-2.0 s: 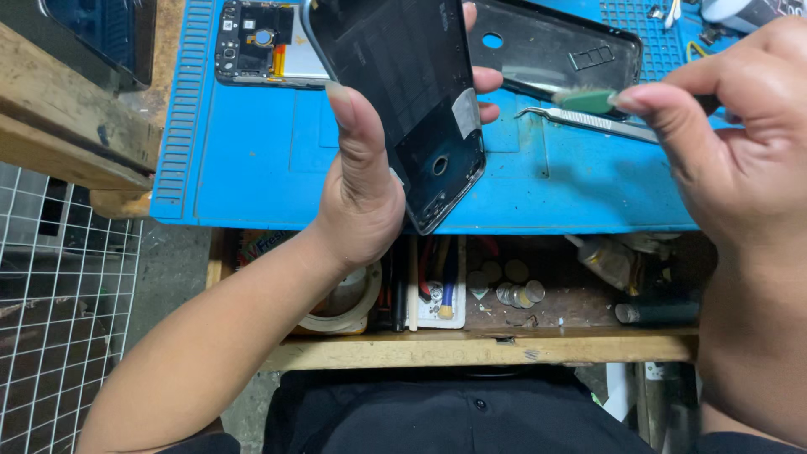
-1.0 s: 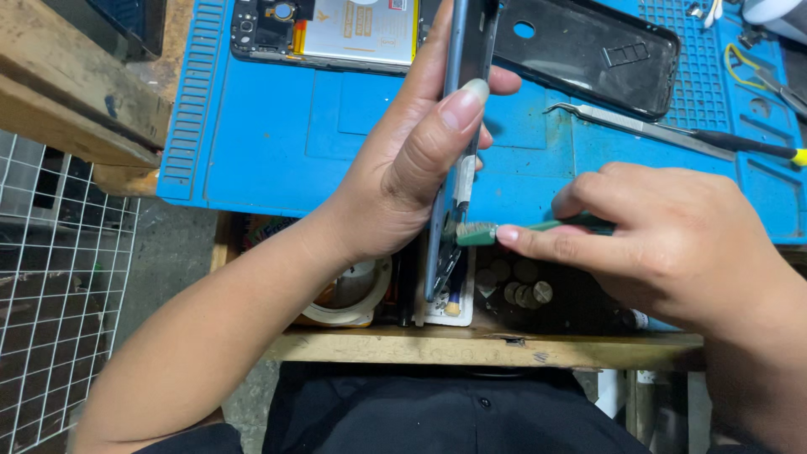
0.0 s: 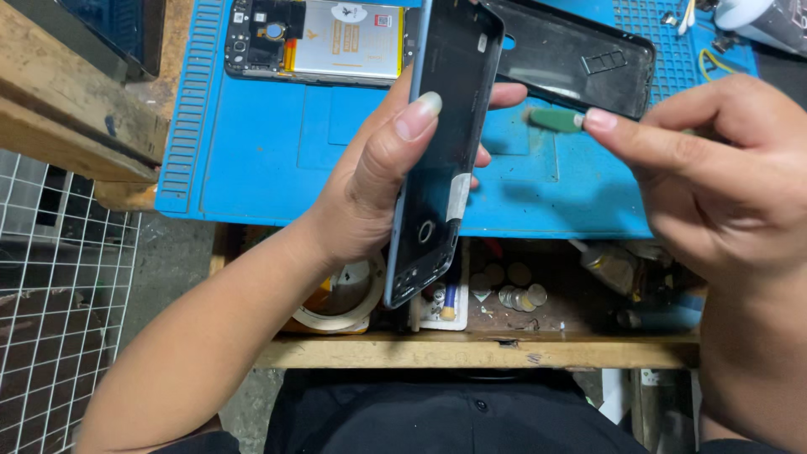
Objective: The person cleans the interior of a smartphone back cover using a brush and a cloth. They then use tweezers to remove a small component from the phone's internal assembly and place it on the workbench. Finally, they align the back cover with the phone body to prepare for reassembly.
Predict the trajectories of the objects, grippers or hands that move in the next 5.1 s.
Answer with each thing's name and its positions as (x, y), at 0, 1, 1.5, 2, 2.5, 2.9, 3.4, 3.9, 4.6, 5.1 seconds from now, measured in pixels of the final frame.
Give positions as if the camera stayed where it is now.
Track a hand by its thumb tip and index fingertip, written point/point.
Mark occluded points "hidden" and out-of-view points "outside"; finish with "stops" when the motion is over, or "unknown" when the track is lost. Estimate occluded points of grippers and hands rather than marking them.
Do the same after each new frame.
light blue phone back cover: (444, 151) (456, 206) (443, 190) (425, 177) (422, 186) (464, 209) (451, 167) (436, 174) (416, 136) (418, 120)
green toothbrush: (577, 121) (655, 155) (646, 150) (670, 136) (607, 120) (555, 150) (527, 162) (537, 182) (536, 183) (533, 176)
left hand: (421, 117)/(488, 64) (459, 117)/(540, 153) (537, 285)/(501, 50) (528, 273)/(504, 95) (523, 283)/(503, 90) (546, 276)/(512, 106) (529, 252)/(490, 101) (524, 254)/(507, 121) (504, 255)/(478, 91) (488, 245)/(479, 92)
right hand: (642, 147)/(605, 123) (598, 165)/(610, 136) (595, 159)/(613, 190) (634, 141)/(627, 153) (624, 122)/(626, 128) (646, 212)/(579, 154) (576, 218)/(536, 170) (579, 231)/(541, 188) (602, 201)/(553, 186) (599, 183)/(542, 175)

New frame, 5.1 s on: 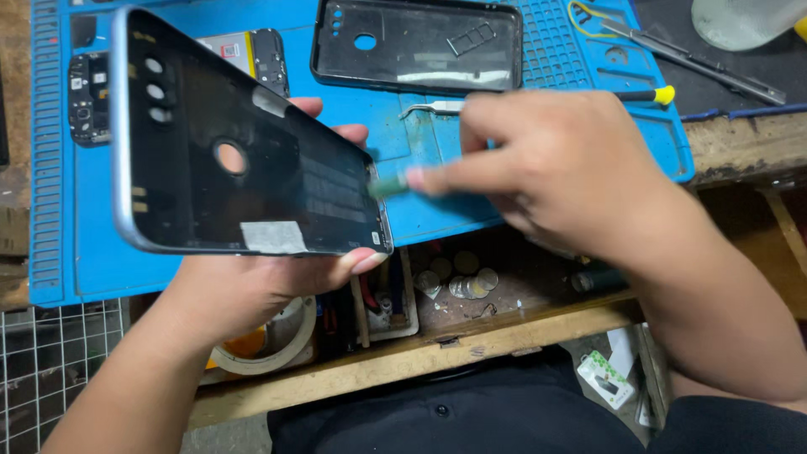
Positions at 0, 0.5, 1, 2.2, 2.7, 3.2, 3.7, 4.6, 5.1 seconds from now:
light blue phone back cover: (252, 161) (254, 170) (266, 160) (252, 123) (249, 142) (251, 164) (237, 164) (267, 177) (258, 178)
green toothbrush: (403, 183) (425, 183) (407, 171) (400, 171) (408, 137) (398, 169) (417, 196) (661, 129) (661, 129)
curved metal tweezers: (444, 107) (444, 107) (444, 107) (444, 107) (444, 107) (444, 107) (444, 107) (481, 114) (476, 103)
left hand: (374, 263)/(311, 117) (377, 268)/(319, 111) (375, 268)/(325, 107) (358, 238)/(301, 95) (371, 245)/(307, 110) (383, 260)/(306, 122) (375, 249)/(302, 126) (380, 264)/(316, 120) (379, 269)/(313, 116)
right hand: (474, 173)/(408, 181) (521, 175)/(444, 170) (486, 167)/(418, 170) (473, 181)/(416, 175) (527, 193)/(435, 144) (482, 222)/(414, 176) (516, 234)/(434, 195) (508, 130)/(492, 109) (502, 114)/(507, 101)

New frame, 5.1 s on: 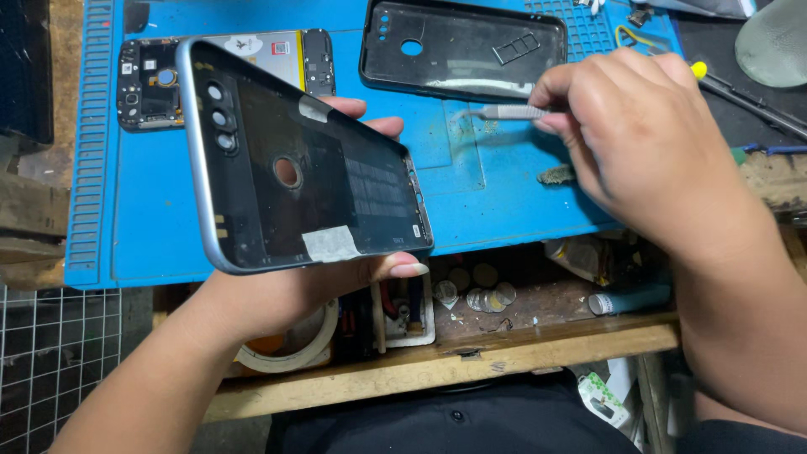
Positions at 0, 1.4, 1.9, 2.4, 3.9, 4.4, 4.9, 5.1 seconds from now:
light blue phone back cover: (306, 173) (316, 170) (314, 164) (311, 162) (309, 164) (307, 165) (322, 175) (332, 169)
green toothbrush: (567, 173) (567, 173) (567, 173) (567, 173) (567, 173) (567, 173) (567, 173) (604, 175)
curved metal tweezers: (520, 112) (496, 152) (496, 148) (498, 142) (508, 147) (545, 115) (565, 141) (565, 141)
left hand: (415, 271)/(365, 115) (437, 264)/(404, 123) (431, 262)/(369, 98) (435, 260)/(364, 92) (428, 259)/(411, 130) (429, 261)/(362, 78) (430, 273)/(382, 101) (426, 275)/(377, 102)
right hand: (546, 125)/(554, 113) (522, 162)/(475, 151) (528, 162)/(479, 149) (519, 157)/(473, 140) (506, 163)/(477, 148) (583, 132)/(546, 108) (619, 189)/(606, 156) (618, 179)/(614, 165)

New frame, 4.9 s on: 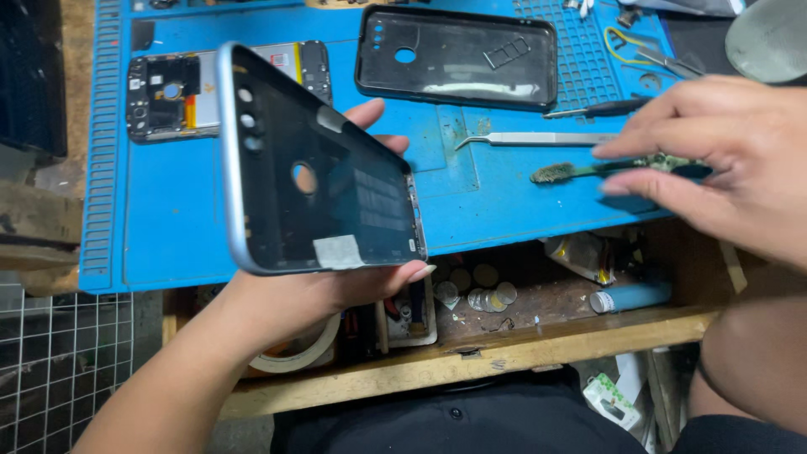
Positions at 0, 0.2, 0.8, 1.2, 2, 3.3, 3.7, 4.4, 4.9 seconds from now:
light blue phone back cover: (319, 177) (326, 171) (340, 164) (332, 159) (335, 180) (389, 141) (341, 124) (317, 106) (63, 64)
green toothbrush: (618, 166) (601, 174) (431, 167) (434, 190) (441, 186) (440, 194) (741, 37) (642, 49) (525, 94)
left hand: (426, 271)/(376, 103) (422, 273)/(372, 105) (444, 271)/(387, 108) (434, 263)/(385, 131) (433, 269)/(375, 131) (405, 289)/(375, 114) (392, 280)/(406, 156) (379, 220)/(236, 84) (125, 116)/(126, 21)
right hand: (615, 187)/(601, 155) (615, 178)/(611, 164) (515, 190)/(444, 169) (522, 211)/(444, 192) (531, 229)/(463, 185) (465, 180)/(506, 164) (639, 80)/(638, 78) (602, 74)/(610, 47) (518, 101)/(508, 86)

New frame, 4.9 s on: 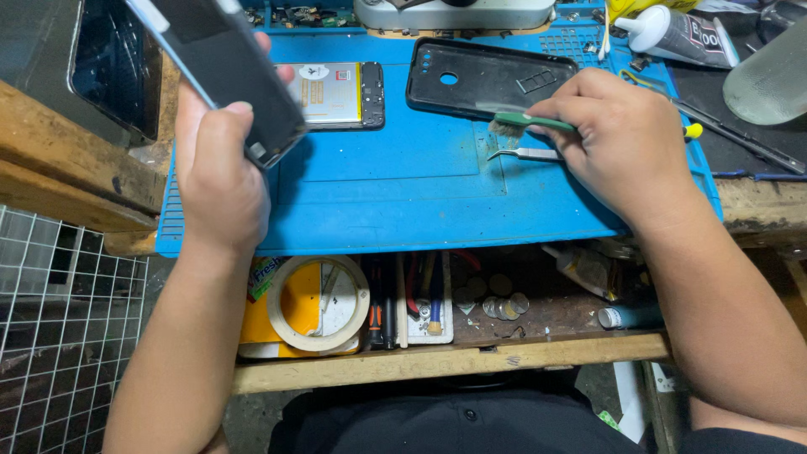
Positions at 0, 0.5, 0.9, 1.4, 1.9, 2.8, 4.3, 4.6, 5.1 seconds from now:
light blue phone back cover: (227, 63) (323, 103) stops
green toothbrush: (549, 124) (605, 174) (612, 193) (530, 183) (587, 117) (512, 186) (606, 128) (532, 175) (448, 223)
black phone case: (494, 83) (474, 125) (471, 156) (471, 160) (452, 141) (482, 152) (502, 140) (497, 161) (489, 154)
SIM card tray: (536, 81) (516, 94) (505, 114) (507, 134) (512, 112) (522, 67) stops
left hand: (235, 110)/(243, 41) (341, 119)/(257, 20) (455, 250)/(389, 88) (454, 245)/(405, 111) (439, 226)/(367, 82) (433, 226)/(441, 124) (397, 207)/(442, 148) (407, 202)/(451, 160) (415, 195)/(445, 154)
right hand: (542, 130)/(534, 117) (567, 163)/(548, 139) (585, 184)/(546, 160) (516, 156)/(515, 133) (568, 125)/(552, 102) (573, 187)/(538, 182) (623, 158)/(605, 156) (569, 190)/(537, 194) (481, 226)/(465, 223)

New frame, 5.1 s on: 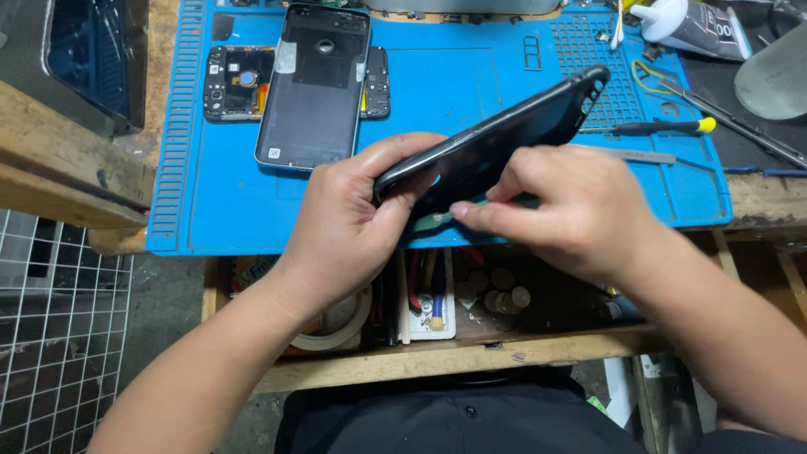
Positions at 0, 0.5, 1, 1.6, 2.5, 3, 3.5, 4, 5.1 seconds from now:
green toothbrush: (448, 217) (560, 137) (536, 153) (484, 184) (483, 187) (529, 145) (573, 76) (545, 130) (492, 222)
black phone case: (494, 145) (478, 144) (474, 146) (472, 141) (474, 143) (467, 144) (442, 190) (409, 173) (393, 132)
left hand: (413, 187)/(446, 144) (425, 175)/(438, 140) (422, 176)/(429, 144) (421, 172)/(432, 137) (417, 179)/(434, 139) (423, 175)/(434, 141) (435, 232)/(412, 91) (474, 300)/(457, 98) (476, 259)/(408, 52)
right hand: (483, 219)/(467, 217) (602, 150)/(558, 148) (594, 167)/(550, 158) (549, 175)/(503, 182) (563, 171)/(509, 183) (590, 150)/(557, 154) (534, 123)/(537, 90) (599, 159)/(553, 126) (554, 202)/(497, 207)

